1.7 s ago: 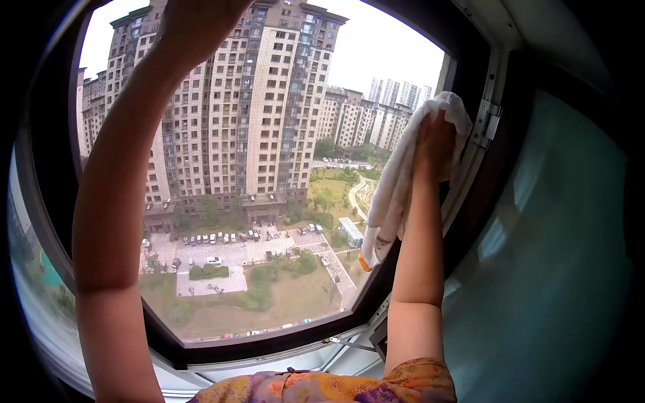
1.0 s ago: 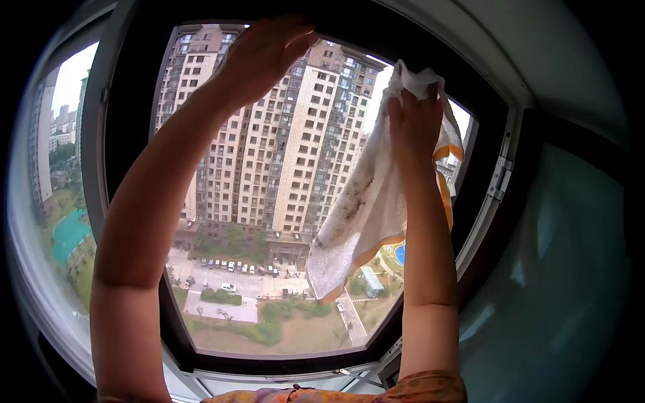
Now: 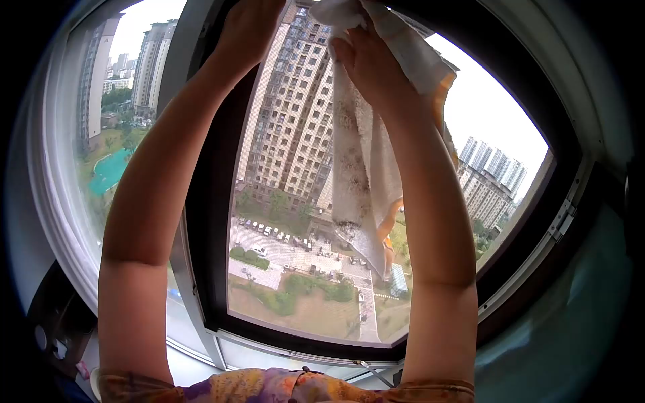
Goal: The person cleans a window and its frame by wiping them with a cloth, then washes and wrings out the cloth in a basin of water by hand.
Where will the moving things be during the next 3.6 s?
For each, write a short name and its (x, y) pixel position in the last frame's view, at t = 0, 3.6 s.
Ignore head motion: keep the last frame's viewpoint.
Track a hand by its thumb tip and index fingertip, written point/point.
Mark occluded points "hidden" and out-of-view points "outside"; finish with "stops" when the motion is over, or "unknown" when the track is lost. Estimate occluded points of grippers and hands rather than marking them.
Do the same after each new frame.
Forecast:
white cloth with orange trim: (368, 141) (226, 206)
left hand: outside (195, 17)/outside
right hand: (345, 40)/(357, 23) (198, 178)/(210, 166)

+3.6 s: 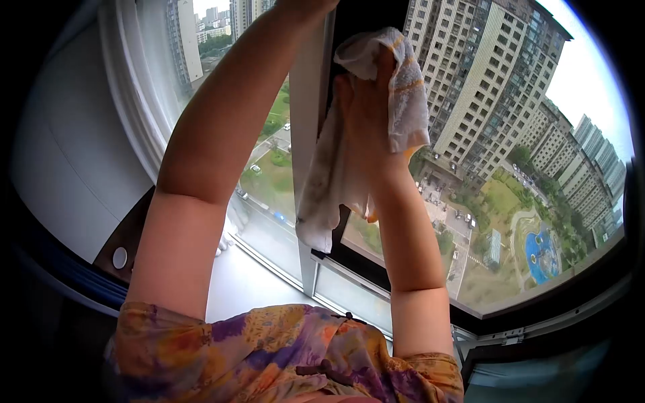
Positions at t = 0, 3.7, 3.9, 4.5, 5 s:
white cloth with orange trim: (373, 121) hidden (357, 261) (367, 267) (413, 287)

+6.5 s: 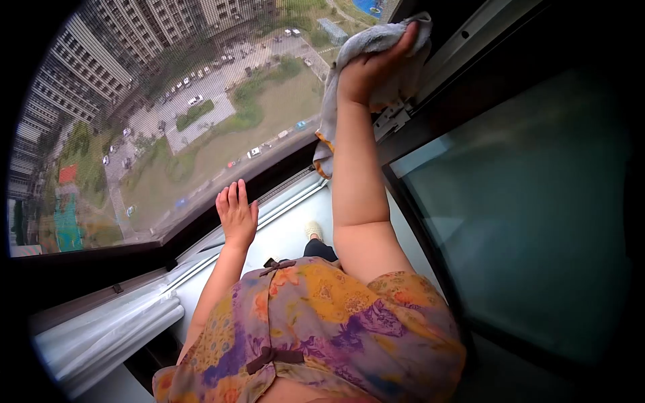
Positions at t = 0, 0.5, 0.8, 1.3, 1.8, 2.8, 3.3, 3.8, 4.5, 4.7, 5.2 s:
white cloth with orange trim: (353, 60) (347, 109) (347, 114) (351, 128) (329, 134) (332, 136) (332, 154) (303, 169) (312, 161) (319, 165) (326, 162)
left hand: (254, 203)/(240, 181) (328, 146)/(327, 116) (328, 143)/(325, 113) (330, 167)/(332, 140) (317, 167)/(326, 145) (319, 166)/(327, 144) (302, 195)/(316, 173) (279, 208)/(284, 186) (274, 190)/(276, 165) (276, 189)/(276, 164) (276, 193)/(280, 170)
right hand: (362, 52)/(402, 41) (330, 118)/(356, 104) (321, 116)/(346, 94) (344, 136)/(363, 117) (330, 137)/(335, 122) (331, 144)/(333, 129) (341, 144)/(349, 127) (280, 184)/(284, 174) (323, 157)/(327, 144) (316, 153)/(324, 143) (355, 123)/(356, 117)

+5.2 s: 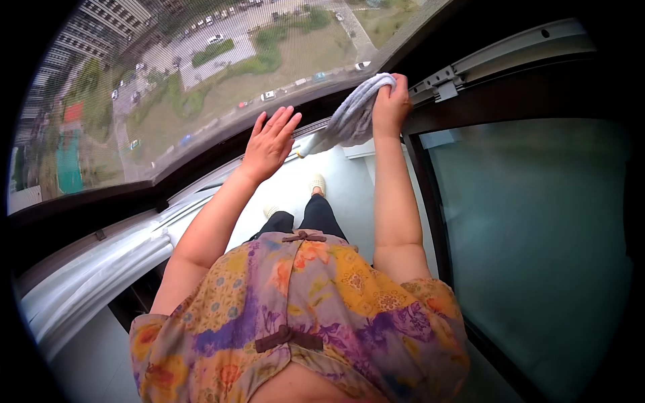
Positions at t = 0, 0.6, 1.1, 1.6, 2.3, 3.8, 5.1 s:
white cloth with orange trim: (355, 115) (358, 112) (350, 114) (281, 138) (151, 190) (224, 176) (205, 201)
left hand: (292, 139)/(302, 114) (299, 142)/(308, 116) (304, 142)/(312, 117) (247, 167)/(245, 145) (175, 219)/(159, 205) (241, 184)/(227, 168) (203, 195)/(189, 189)
right hand: (397, 81)/(399, 76) (367, 95)/(379, 94) (325, 115)/(331, 109) (243, 161)/(241, 152) (165, 203)/(155, 195) (228, 169)/(222, 164) (193, 190)/(188, 186)

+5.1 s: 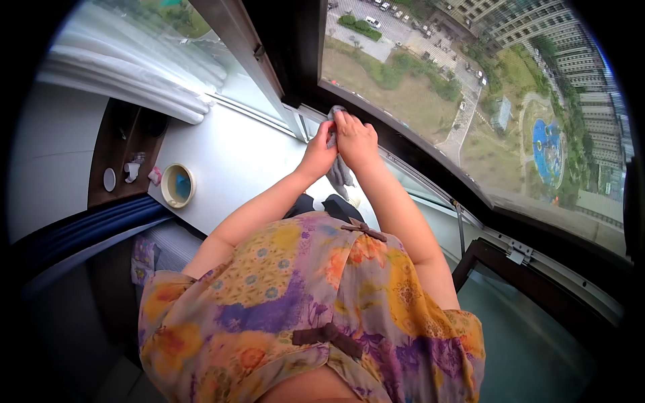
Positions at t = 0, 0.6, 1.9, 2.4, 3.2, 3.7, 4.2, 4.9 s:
white cloth with orange trim: (337, 146) (364, 157) (412, 176) (362, 154) (324, 107) (419, 166) (474, 205) (479, 215)
left hand: (341, 141)/(335, 123) (372, 165)/(373, 142) (395, 172)/(405, 145) (354, 153)/(355, 127) (322, 118)/(321, 106) (412, 172)/(420, 159) (470, 208)/(481, 201) (461, 210)/(476, 207)
right hand: (340, 129)/(339, 122) (377, 144)/(379, 135) (434, 187)/(434, 173) (373, 146)/(368, 130) (329, 124)/(327, 109) (420, 178)/(422, 163) (467, 212)/(475, 202) (489, 223)/(493, 218)

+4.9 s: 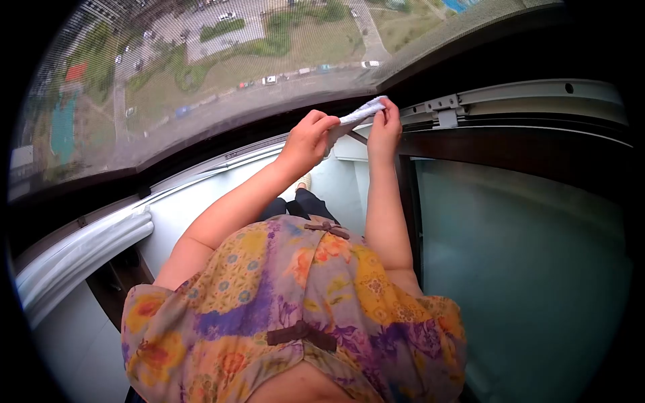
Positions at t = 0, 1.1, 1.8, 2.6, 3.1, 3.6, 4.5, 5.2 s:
white cloth with orange trim: (356, 117) (337, 122) (341, 123) (321, 126) (278, 142) (207, 163) (158, 201) (155, 193)
left hand: (325, 135)/(336, 117) (304, 145)/(312, 125) (307, 148)/(314, 133) (293, 152)/(301, 137) (258, 158)/(266, 144) (201, 187)/(203, 172) (150, 212)/(145, 199) (153, 202)/(142, 184)
right hand: (381, 112)/(382, 100) (377, 117)/(383, 108) (372, 127)/(386, 110) (338, 128)/(350, 114) (277, 148)/(296, 117) (224, 169)/(241, 134) (172, 194)/(171, 162) (159, 198)/(152, 181)

